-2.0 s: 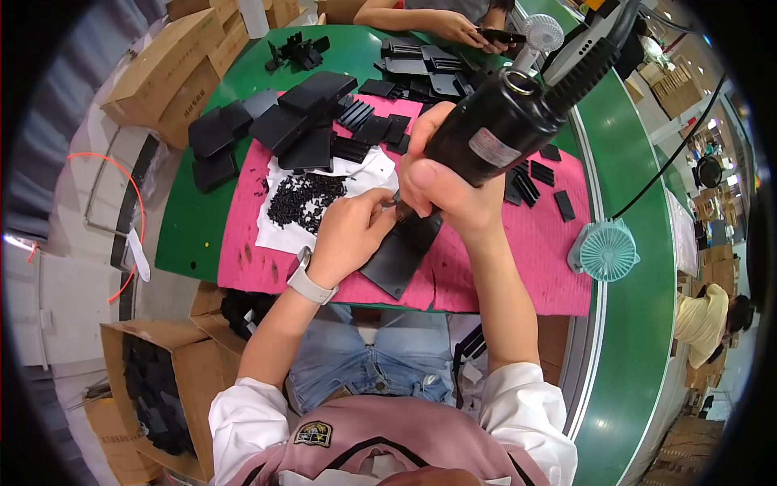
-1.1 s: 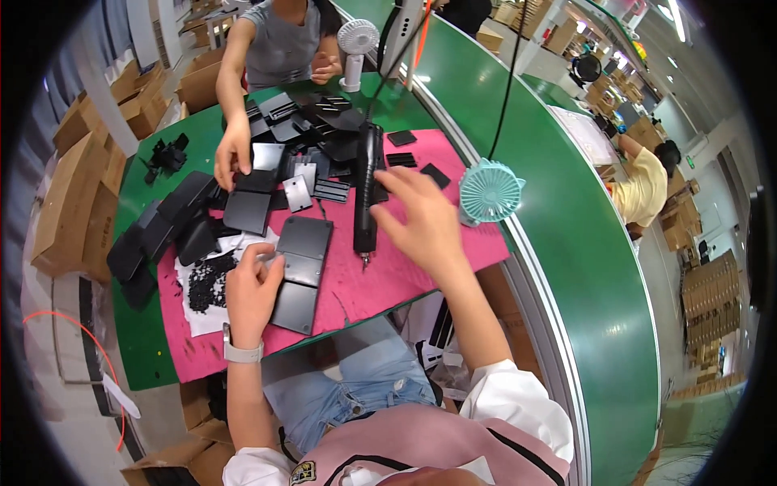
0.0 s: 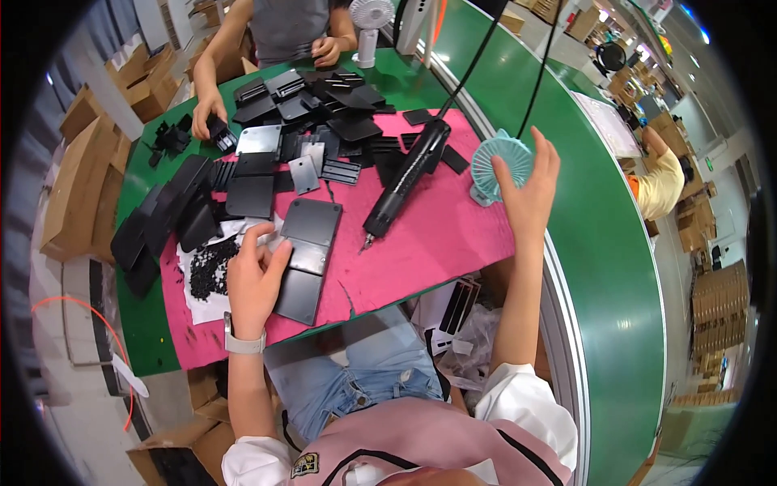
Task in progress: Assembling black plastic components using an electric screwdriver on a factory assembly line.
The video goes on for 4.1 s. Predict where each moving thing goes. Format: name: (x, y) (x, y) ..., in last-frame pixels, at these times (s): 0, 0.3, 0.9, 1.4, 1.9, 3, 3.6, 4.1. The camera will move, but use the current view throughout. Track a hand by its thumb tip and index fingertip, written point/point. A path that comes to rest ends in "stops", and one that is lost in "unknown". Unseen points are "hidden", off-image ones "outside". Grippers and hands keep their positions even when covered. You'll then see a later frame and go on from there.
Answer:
black plastic hinged assembly: (305, 260) (305, 259) (307, 263) (308, 262) (283, 362) hidden hidden hidden
black plastic hinged assembly: (254, 171) (254, 171) (254, 171) (254, 171) (254, 171) (254, 171) (252, 173) (298, 259)
left hand: (286, 244)/(272, 232) (289, 248)/(273, 233) (290, 257)/(273, 245) (289, 256)/(274, 244) (291, 380)/(254, 342) outside/(200, 483) (150, 396)/(153, 391) (219, 265)/(208, 264)
right hand: (496, 159)/(534, 129) (425, 202)/(438, 170) (515, 153)/(530, 146) (522, 157)/(538, 141) (320, 366)/(297, 336) (300, 359)/(291, 353) (280, 190)/(264, 153) (337, 297)/(318, 256)

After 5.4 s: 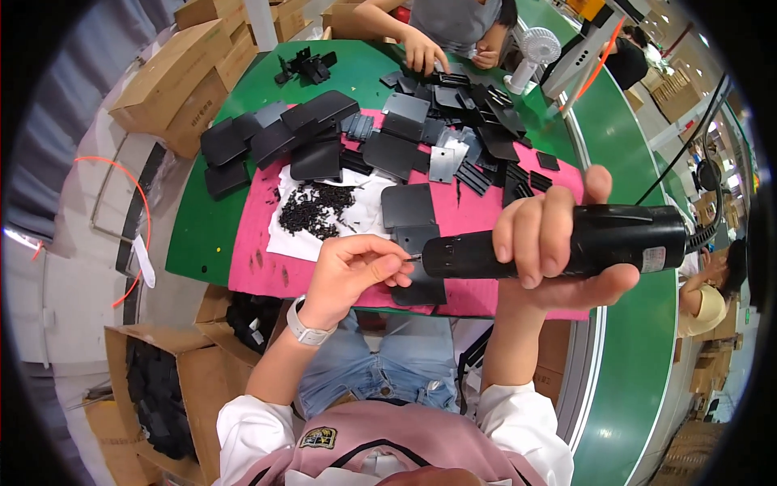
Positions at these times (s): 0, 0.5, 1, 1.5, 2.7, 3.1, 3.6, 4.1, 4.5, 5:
black electric screwdriver: (552, 245) (525, 235) (524, 232) (518, 254) (514, 182) (510, 199) (519, 231) (517, 241) (507, 240) (499, 201)
left hand: (395, 258)/(405, 256) (394, 266)/(400, 259) (401, 274)/(405, 273) (393, 269)/(400, 272) (400, 249)/(384, 252) (399, 251)/(383, 254) (395, 263)/(397, 264) (385, 264)/(388, 269) (397, 280)/(396, 279) (395, 241)/(378, 221)
right hand: (638, 290)/(597, 164) (611, 255)/(552, 186) (606, 223)/(552, 176) (601, 274)/(559, 214) (494, 189)/(482, 163) (452, 213)/(461, 181) (617, 234)/(563, 185) (618, 264)/(562, 199) (599, 260)/(537, 202) (557, 206)/(495, 159)

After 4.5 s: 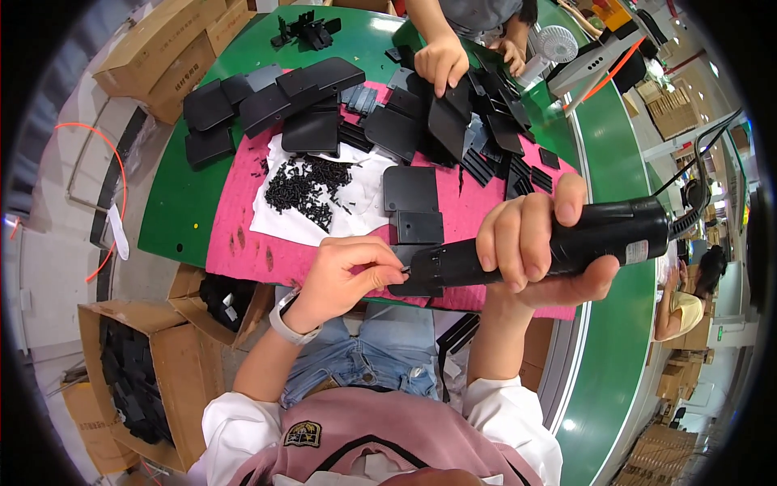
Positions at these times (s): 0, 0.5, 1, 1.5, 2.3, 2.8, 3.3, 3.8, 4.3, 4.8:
black electric screwdriver: (537, 247) (534, 205) (507, 173) (504, 176) (519, 208) (533, 227) stops
black plastic hinged assembly: (415, 227) (413, 230) (413, 233) (412, 238) (407, 232) (379, 242) (285, 323) (265, 307) hidden hidden
black plastic hinged assembly: hidden hidden hidden hidden hidden hidden hidden hidden (379, 102) (400, 94)
left hand: (398, 270)/(396, 269) (397, 228)/(377, 203) (401, 234)/(387, 209) (398, 236)/(384, 211) (388, 250)/(366, 210) (347, 258)/(335, 254) (279, 331)/(199, 278) (255, 304)/(249, 312) (129, 366)/(136, 368) (122, 272)/(120, 263)
right hand: (625, 280)/(575, 214) (595, 221)/(533, 159) (465, 201)/(456, 151) (444, 207)/(446, 167) (511, 200)/(554, 180) (422, 254)/(433, 182) (328, 340)/(330, 314) (348, 323)/(339, 301) (365, 260)/(362, 236) (397, 127)/(395, 105)

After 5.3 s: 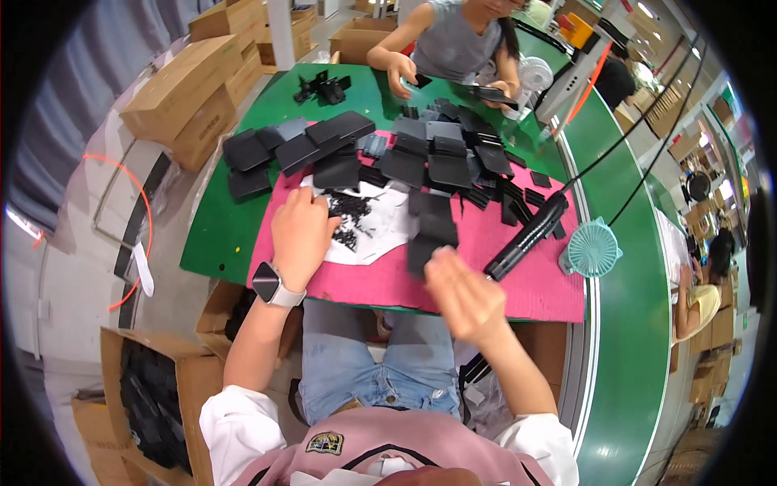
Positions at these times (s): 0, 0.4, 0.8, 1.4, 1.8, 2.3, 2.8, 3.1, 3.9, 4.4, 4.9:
black electric screwdriver: (527, 236) (526, 238) (514, 229) (552, 245) (538, 243) (530, 234) (538, 205) (528, 196) (500, 168) (517, 176) (537, 193)
black plastic hinged assembly: (431, 233) (426, 250) (426, 250) (426, 250) (426, 250) (426, 250) (423, 252) (424, 253) stops
left hand: (332, 220)/(322, 211) (333, 202)/(328, 203) (337, 205)/(339, 203) (411, 252)/(417, 250) (404, 253)/(413, 248) (409, 266)/(415, 258) (411, 240)/(397, 228) (418, 243)/(414, 229) (413, 241)/(412, 232) (421, 237)/(404, 230) (424, 236)/(418, 218)
right hand: (439, 281)/(438, 264) (522, 228)/(546, 222) (512, 212)/(534, 212) (608, 250)/(588, 200) (592, 248)/(567, 204) (570, 232)/(549, 195) (532, 201)/(522, 178) (488, 203)/(492, 184) (461, 172)/(461, 160) (496, 178)/(484, 164) (544, 183)/(519, 168)

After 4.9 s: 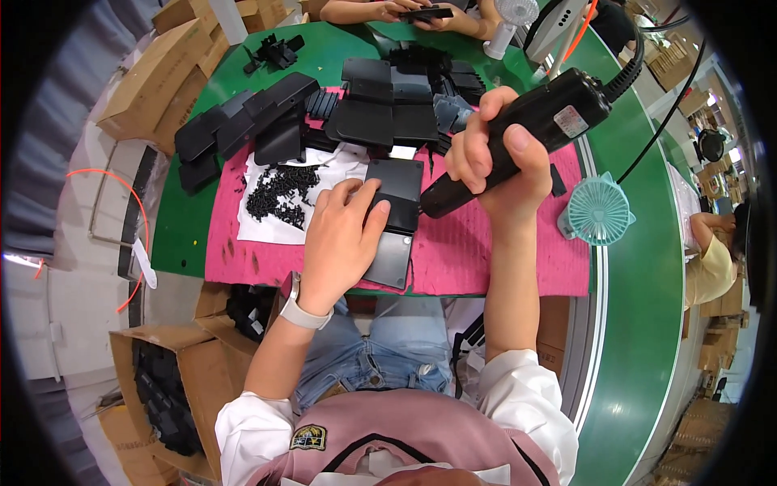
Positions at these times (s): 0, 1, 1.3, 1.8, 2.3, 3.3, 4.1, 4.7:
black electric screwdriver: (512, 143) (507, 153) (502, 142) (514, 165) (509, 193) (563, 183) (500, 186) (503, 194)
left hand: (381, 205)/(374, 183) (400, 213)/(396, 203) (400, 209)/(398, 201) (393, 210)/(394, 202) (397, 207)/(398, 197) (399, 238)/(396, 201) (384, 222)/(383, 187) (385, 225)/(385, 186)
right hand: (519, 129)/(484, 110) (492, 173)/(463, 138) (469, 177)/(439, 135) (459, 217)/(441, 168) (446, 272)/(425, 204) (537, 182)/(513, 152) (590, 138)/(489, 67) (588, 150)/(505, 80)

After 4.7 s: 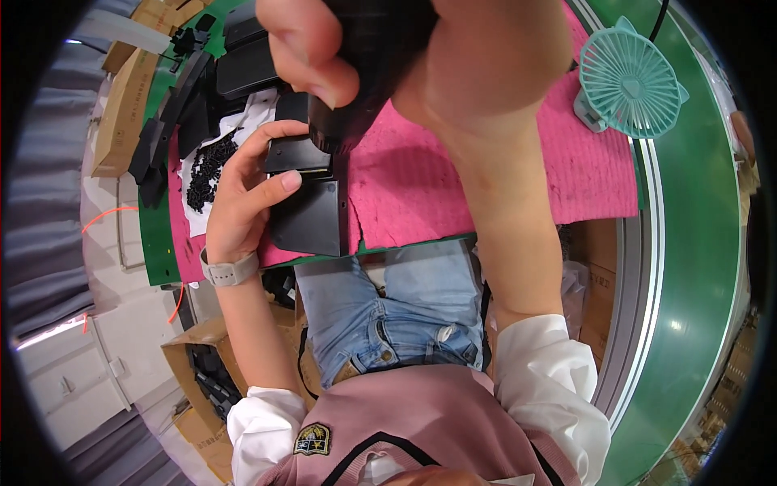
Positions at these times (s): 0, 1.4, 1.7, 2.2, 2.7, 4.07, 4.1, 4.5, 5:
black electric screwdriver: (370, 61) (314, 32) (328, 28) outside (276, 33) (339, 137) (358, 167) (379, 191) (282, 187)
black plastic hinged assembly: (306, 165) (306, 168) (307, 167) (307, 170) (317, 172) (331, 176) stops
left hand: (300, 177)/(300, 125) (321, 184)/(307, 133) (320, 184)/(306, 135) (318, 182)/(309, 138) (332, 165)/(320, 143) (346, 174)/(340, 155) (348, 175)/(340, 156) (341, 175)/(329, 159) (345, 176)/(330, 160)

